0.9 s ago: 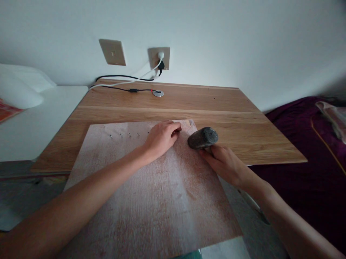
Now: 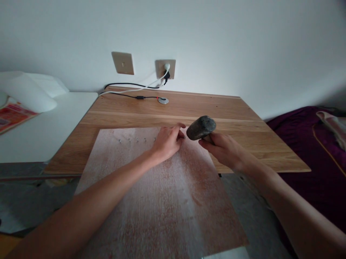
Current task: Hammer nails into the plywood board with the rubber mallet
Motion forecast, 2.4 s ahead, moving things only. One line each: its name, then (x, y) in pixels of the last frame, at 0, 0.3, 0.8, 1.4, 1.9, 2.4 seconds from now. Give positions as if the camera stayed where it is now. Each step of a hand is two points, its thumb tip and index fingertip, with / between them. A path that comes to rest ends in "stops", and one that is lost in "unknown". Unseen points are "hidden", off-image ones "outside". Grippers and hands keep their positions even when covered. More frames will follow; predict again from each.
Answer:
black rubber mallet: (202, 129) (209, 138) (195, 130) (201, 127) (201, 135) (202, 129)
right hand: (201, 141)/(206, 148) (206, 148)/(211, 156) (198, 141)/(196, 148) (201, 140)/(198, 148) (203, 145)/(201, 153) (199, 143)/(203, 148)

